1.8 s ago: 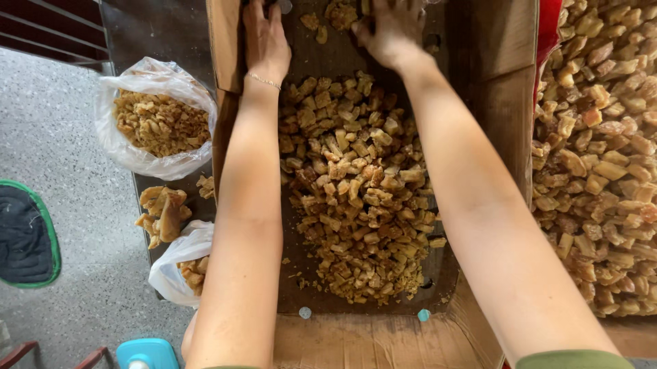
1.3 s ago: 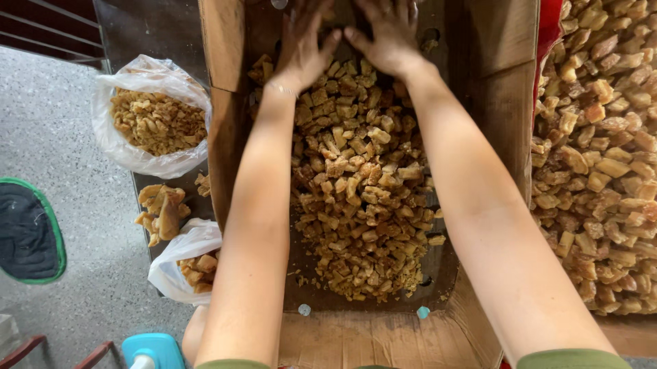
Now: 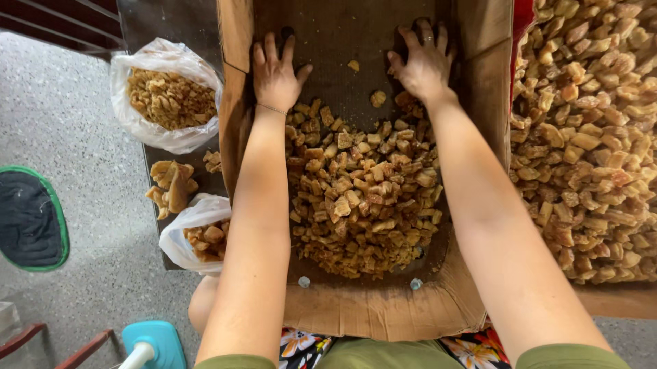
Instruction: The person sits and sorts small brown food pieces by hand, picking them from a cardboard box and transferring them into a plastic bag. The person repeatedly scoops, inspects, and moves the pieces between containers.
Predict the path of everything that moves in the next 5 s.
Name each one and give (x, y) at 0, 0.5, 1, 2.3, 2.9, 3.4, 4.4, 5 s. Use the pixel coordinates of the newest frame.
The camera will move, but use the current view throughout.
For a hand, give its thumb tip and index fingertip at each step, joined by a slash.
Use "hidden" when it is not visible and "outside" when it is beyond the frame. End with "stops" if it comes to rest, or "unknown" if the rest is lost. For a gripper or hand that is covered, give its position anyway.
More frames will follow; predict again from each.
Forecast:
pile of brown food pieces: (361, 193) (361, 196) (357, 193) (364, 201) (365, 220) (358, 240) stops
left hand: (311, 64)/(288, 32) (341, 160)/(342, 144) (293, 138)/(284, 125) (292, 149)/(272, 134) (355, 215)/(353, 199) (333, 256)/(340, 246) (334, 257)/(327, 238) (405, 256)/(416, 247)
right hand: (390, 60)/(404, 32) (360, 95)/(359, 90) unknown

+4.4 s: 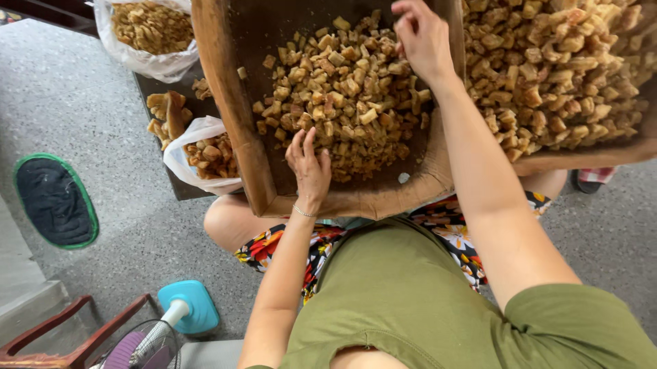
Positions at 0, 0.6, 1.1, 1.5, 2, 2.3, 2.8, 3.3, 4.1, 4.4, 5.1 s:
handful of brown food pieces: hidden hidden hidden (392, 103) (366, 127) (374, 122) (399, 113) (368, 123) (358, 124) stops
left hand: (327, 153)/(317, 131) (395, 156)/(405, 147) (325, 142)/(319, 133) (327, 138)/(323, 130) (353, 130)/(357, 108) (356, 144)/(361, 129) (353, 132)/(354, 112) (321, 108)/(326, 97) (342, 111)/(343, 97) (337, 107)/(342, 94) (327, 99)/(337, 98)
right hand: (405, 27)/(400, 18) (409, 119)/(417, 86) (406, 117)/(404, 91) (388, 97)/(392, 86) (400, 98)/(359, 95) (408, 95)/(364, 89) (420, 88)/(407, 83) (377, 100)/(362, 94) (365, 115)/(349, 106) (375, 105)/(356, 102) (365, 108)/(354, 107)

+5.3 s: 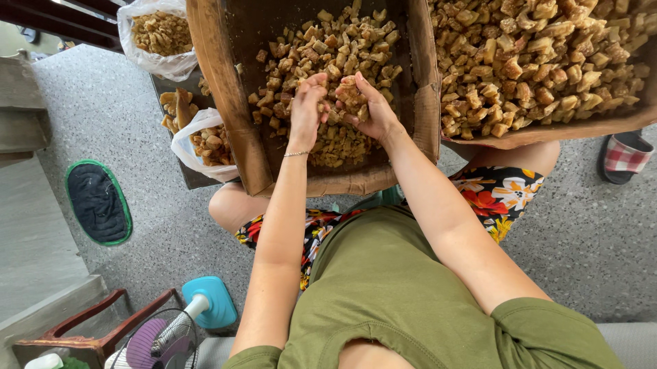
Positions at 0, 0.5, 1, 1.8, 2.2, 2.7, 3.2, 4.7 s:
handful of brown food pieces: (350, 97) (346, 103) (360, 95) (359, 94) (354, 96) (395, 56) hidden hidden
left hand: (323, 86)/(326, 79) (339, 90)/(334, 91) (350, 85)/(351, 78) (321, 81)/(323, 58) (322, 80)/(318, 58) (315, 120)/(302, 106) (299, 117)/(285, 105) (333, 87)/(331, 66)
right hand: (358, 74)/(344, 79) (353, 80)/(341, 87) (383, 65)/(355, 64) (383, 64)/(350, 63) (381, 67)/(349, 66) (415, 22)/(402, 26) outside (387, 68)/(350, 67)

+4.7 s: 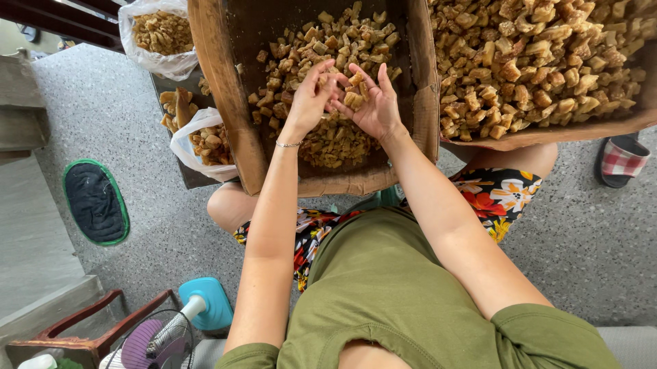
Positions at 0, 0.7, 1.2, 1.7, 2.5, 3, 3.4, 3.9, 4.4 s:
handful of brown food pieces: (355, 93) (350, 96) (348, 96) (360, 96) (382, 87) (375, 85) (354, 96) (350, 96) (371, 87)
left hand: (334, 83)/(332, 62) (341, 90)/(337, 85) (330, 88)/(335, 84) (346, 94)/(354, 72) (306, 76)/(305, 61) (316, 78)/(314, 63) (346, 91)/(345, 78) (333, 80)/(341, 75) (329, 88)/(335, 69)
right hand: (388, 65)/(351, 64) (367, 72)/(352, 83) (358, 82)/(348, 84) (390, 65)/(352, 69) (398, 64)/(381, 62) (395, 64)/(371, 57) (367, 73)/(350, 71) (364, 79)/(357, 75) (390, 65)/(368, 63)

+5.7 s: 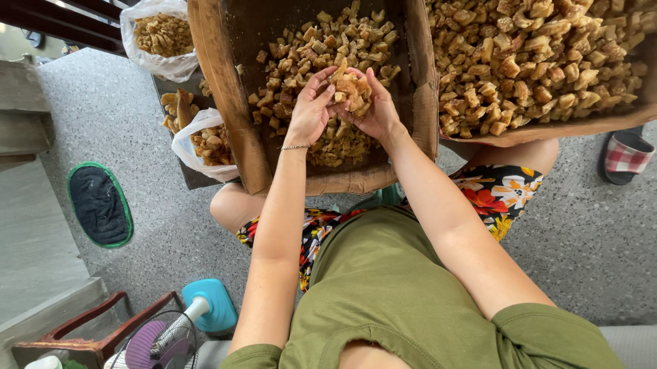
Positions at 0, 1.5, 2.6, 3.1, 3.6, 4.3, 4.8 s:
handful of brown food pieces: (352, 91) (359, 93) (380, 91) (368, 94) (371, 91) (364, 95) (344, 118)
small brown food piece: hidden hidden (329, 84) (201, 150) hidden hidden hidden
left hand: (330, 84)/(336, 68) (316, 79)/(332, 72) (331, 88)/(333, 77) (201, 150)/(196, 145) (205, 127)/(200, 120) (328, 116)/(317, 87) (334, 112)/(327, 87)
right hand: (373, 68)/(349, 69) (381, 67)/(353, 64) (406, 69)/(382, 61) (389, 68)/(363, 64) (395, 66)/(367, 58) (387, 65)/(365, 69) (338, 99)/(328, 98)

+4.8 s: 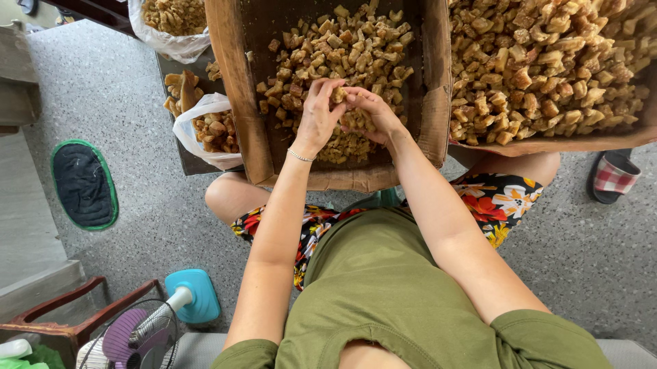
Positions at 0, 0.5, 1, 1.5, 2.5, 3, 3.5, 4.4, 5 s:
handful of brown food pieces: (355, 113) (354, 109) (359, 102) (355, 108) (373, 90) (470, 12) hidden hidden hidden
handful of brown food pieces: hidden hidden hidden hidden hidden hidden hidden (393, 78) (360, 76)
left hand: (346, 106)/(342, 79) (330, 85)/(336, 79) (322, 85)/(334, 80) (338, 83)/(336, 75) (330, 101)/(333, 78) (319, 116)/(316, 99) (363, 83)/(361, 56) (360, 83)/(358, 58) (332, 66)/(338, 59)
right hand: (351, 93)/(341, 91) (355, 91)/(347, 95) (372, 83)/(355, 78) (355, 89)/(348, 92) (391, 74)/(376, 68) outside unknown

